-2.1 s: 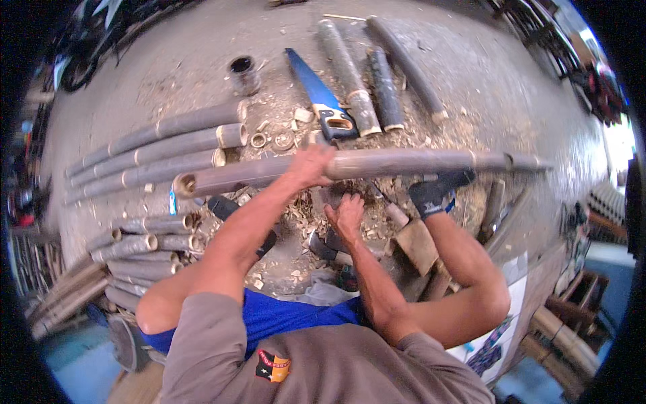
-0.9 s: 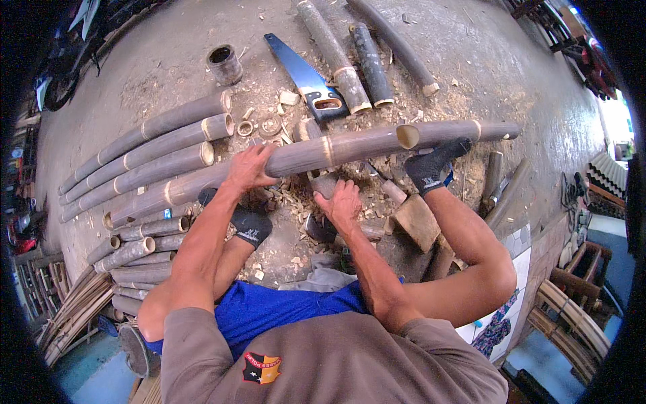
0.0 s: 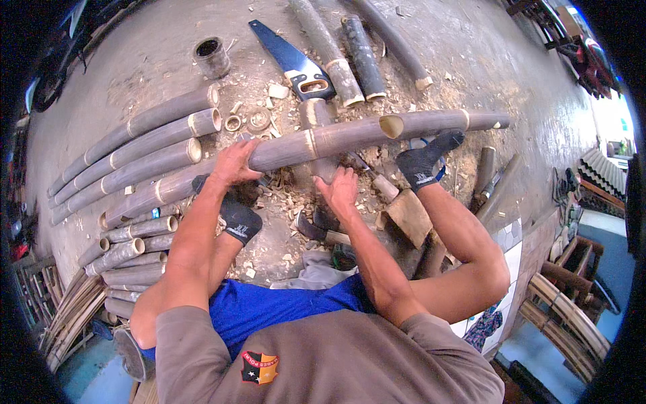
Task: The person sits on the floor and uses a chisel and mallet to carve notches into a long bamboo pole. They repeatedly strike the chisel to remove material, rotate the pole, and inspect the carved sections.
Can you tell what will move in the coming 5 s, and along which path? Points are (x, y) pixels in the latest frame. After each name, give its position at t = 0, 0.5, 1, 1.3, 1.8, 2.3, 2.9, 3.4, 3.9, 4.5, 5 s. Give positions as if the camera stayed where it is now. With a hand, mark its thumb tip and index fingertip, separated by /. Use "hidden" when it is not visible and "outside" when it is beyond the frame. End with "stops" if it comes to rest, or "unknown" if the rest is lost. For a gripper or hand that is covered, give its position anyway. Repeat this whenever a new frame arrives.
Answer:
short bamboo support block: (321, 157) (317, 170) stops
wooden-handled chisel: (356, 231) (356, 231) (356, 231) (356, 231) (356, 231) (353, 231) (359, 195) (153, 58) (180, 46) (296, 85) (381, 150)
frayed bamboo mallet: hidden hidden hidden hidden hidden hidden (593, 247) (547, 182) (562, 195) (531, 194) (503, 193)
left hand: (259, 178)/(258, 138) (293, 177)/(291, 138) (315, 190)/(321, 165) (330, 251)/(336, 241) (327, 246)/(332, 233) (344, 228)/(345, 212) (356, 200)/(351, 177) (157, 48)/(164, 51) (183, 36)/(188, 48) (316, 90)/(295, 80) (389, 160)/(379, 137)
right hand: (316, 181)/(340, 171) (321, 182)/(338, 182) (387, 184)/(397, 177) (518, 240)/(526, 226) (407, 278)/(411, 279) (424, 280)/(423, 280) (552, 271)/(553, 260) (511, 241)/(514, 236) (536, 246)/(531, 230) (514, 239)/(492, 222) (456, 256)/(457, 228)

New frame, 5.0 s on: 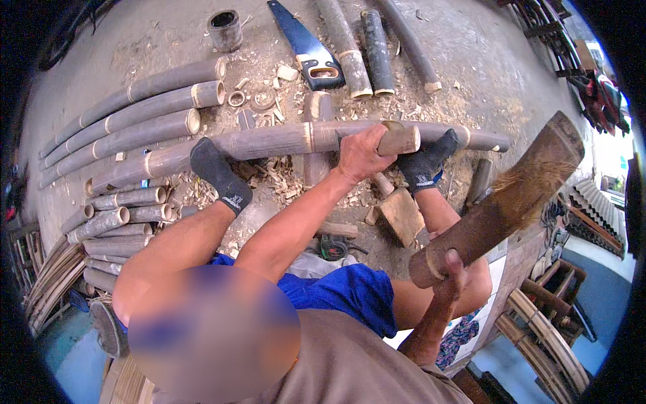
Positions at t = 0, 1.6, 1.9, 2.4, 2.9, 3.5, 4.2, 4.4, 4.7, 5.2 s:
wooden-handled chisel: (389, 142) (366, 122) (371, 117) (364, 119) (366, 124) (374, 134) (287, 102) stops
frayed bamboo mallet: (502, 202) (424, 153) (441, 162) (405, 145) (448, 172) (455, 161) (420, 164) (416, 163) (411, 163) (405, 163)
left hand: (392, 155)/(385, 131) (378, 132)/(365, 117) (379, 126)/(364, 111) (381, 116)/(363, 104) (371, 126)/(361, 113) (383, 144)/(373, 122) (303, 100)/(300, 100) stops
right hand: (450, 256)/(452, 230) (440, 177)/(456, 166) (482, 168)/(494, 157) (411, 192)/(443, 167) (412, 231)/(436, 203) (422, 203)/(429, 189) (392, 210)/(410, 184) (389, 212)/(411, 186) (384, 214)/(409, 185) (379, 215)/(410, 184)

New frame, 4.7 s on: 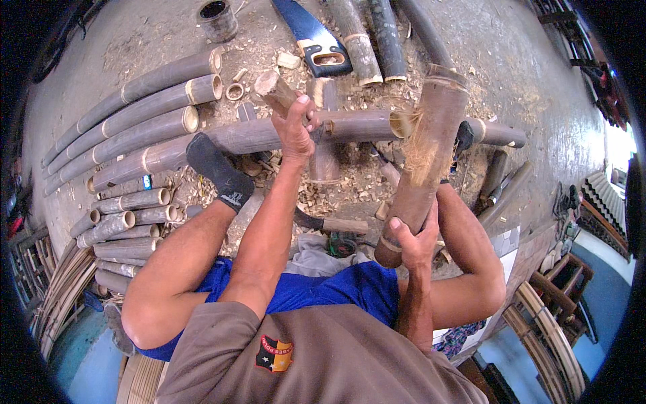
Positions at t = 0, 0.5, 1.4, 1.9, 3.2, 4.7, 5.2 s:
wooden-handled chisel: (283, 99) (283, 98) (307, 88) (302, 88) (399, 142) (365, 95) (370, 95)
frayed bamboo mallet: (424, 164) (417, 164) (397, 1) (315, 55) (495, 199) (375, 96) (425, 94)
left hand: (303, 98)/(299, 96) (303, 97)/(300, 95) (329, 96)/(323, 97) (322, 92)/(317, 95) (410, 153)/(399, 129) (382, 100)/(365, 88) (382, 106)/(364, 94)
right hand: (394, 220)/(422, 186) (389, 222)/(422, 185) (382, 63)/(386, 3) (390, 97)/(361, 33) (459, 241)/(466, 209) (425, 147)/(443, 96) (430, 138)/(454, 92)

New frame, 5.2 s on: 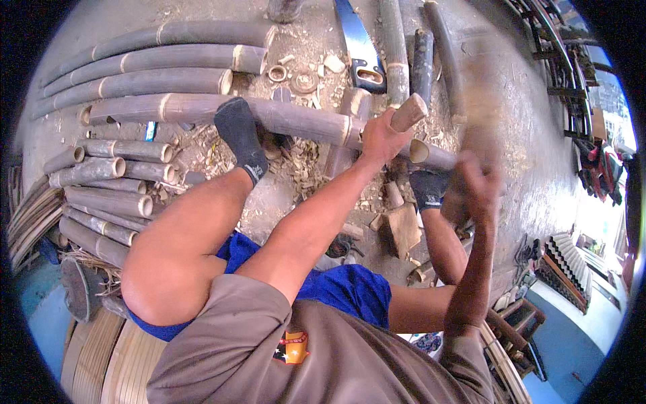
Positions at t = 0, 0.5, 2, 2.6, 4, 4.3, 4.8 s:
long notched bamboo pole: (318, 124) (318, 124) (303, 121) (315, 122) (356, 133) (380, 138) (356, 132)
wooden-handled chisel: (403, 118) (361, 89) (401, 198) (374, 188) (374, 211) (370, 207) (384, 135)
frayed bamboo mallet: (478, 136) (475, 157) (403, 219) (403, 219) (403, 219) (403, 219) (376, 217)
left hand: (410, 130)/(396, 116) (379, 100)/(374, 101) (359, 142)/(367, 119) (291, 132)/(300, 97) (334, 146)/(344, 115) (375, 161)/(388, 128) (374, 145)/(380, 125)
right hand: (452, 166)/(476, 137) (456, 187)/(478, 165) (410, 188)/(404, 187) (366, 193)/(375, 186) (366, 220)/(383, 200) (366, 224)/(383, 202) (376, 223)/(393, 201)

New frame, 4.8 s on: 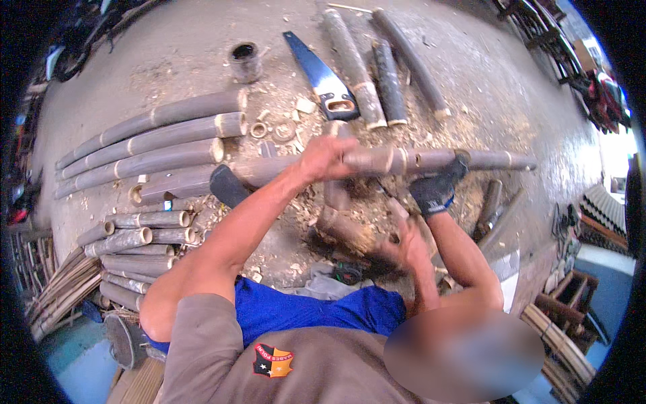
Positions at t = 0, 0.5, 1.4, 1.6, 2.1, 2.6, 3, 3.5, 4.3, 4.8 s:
wooden-handled chisel: (361, 160) (217, 37) (403, 170) (400, 166) (392, 161) (384, 146) (384, 141) (385, 140) (397, 167) (301, 129)
frayed bamboo mallet: (361, 239) (366, 231) (487, 206) (467, 212) (444, 199) (470, 189) (569, 203) (435, 148) (472, 184) (422, 189)
left hand: (355, 171)/(355, 151) (230, 26)/(226, 31) (405, 179)/(395, 158) (402, 178)/(393, 160) (397, 172)/(384, 155) (393, 159)/(382, 141) (391, 153)/(381, 136) (391, 154)/(378, 140) (405, 176)/(395, 154) (320, 130)/(315, 131)
right hand: (384, 244)/(397, 218) (378, 271)/(387, 245) (475, 267)/(449, 235) (438, 274)/(442, 245) (426, 263)/(437, 234) (440, 239)/(429, 208) (559, 179)/(573, 175) (508, 186)/(541, 169) (436, 243)/(445, 218) (407, 241)/(435, 211)

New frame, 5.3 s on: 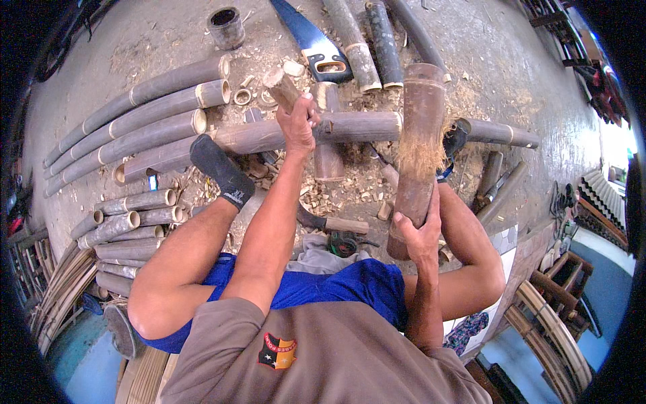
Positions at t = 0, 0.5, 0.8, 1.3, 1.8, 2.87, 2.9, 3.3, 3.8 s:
wooden-handled chisel: (287, 95) (307, 88) (304, 88) (307, 95) (305, 90) (380, 114) (379, 114) (370, 103) (352, 88)
frayed bamboo mallet: (420, 160) (457, 44) (416, 8) (322, 68) (406, 81) (466, 151) (465, 150) (463, 125) (384, 73)
left hand: (308, 94)/(302, 95) (328, 94)/(323, 98) (324, 95)/(319, 98) (326, 97)/(322, 102) (323, 96)/(320, 101) (388, 126)/(374, 107) (389, 126)/(374, 107) (382, 113)/(367, 100) (366, 96)/(353, 88)
right hand: (399, 216)/(431, 179) (404, 38)/outside (370, 16)/outside (380, 107)/(363, 59) (412, 160)/(441, 97) (439, 209)/(468, 173) (438, 209)/(469, 173) (436, 200)/(466, 158) (420, 129)/(437, 69)

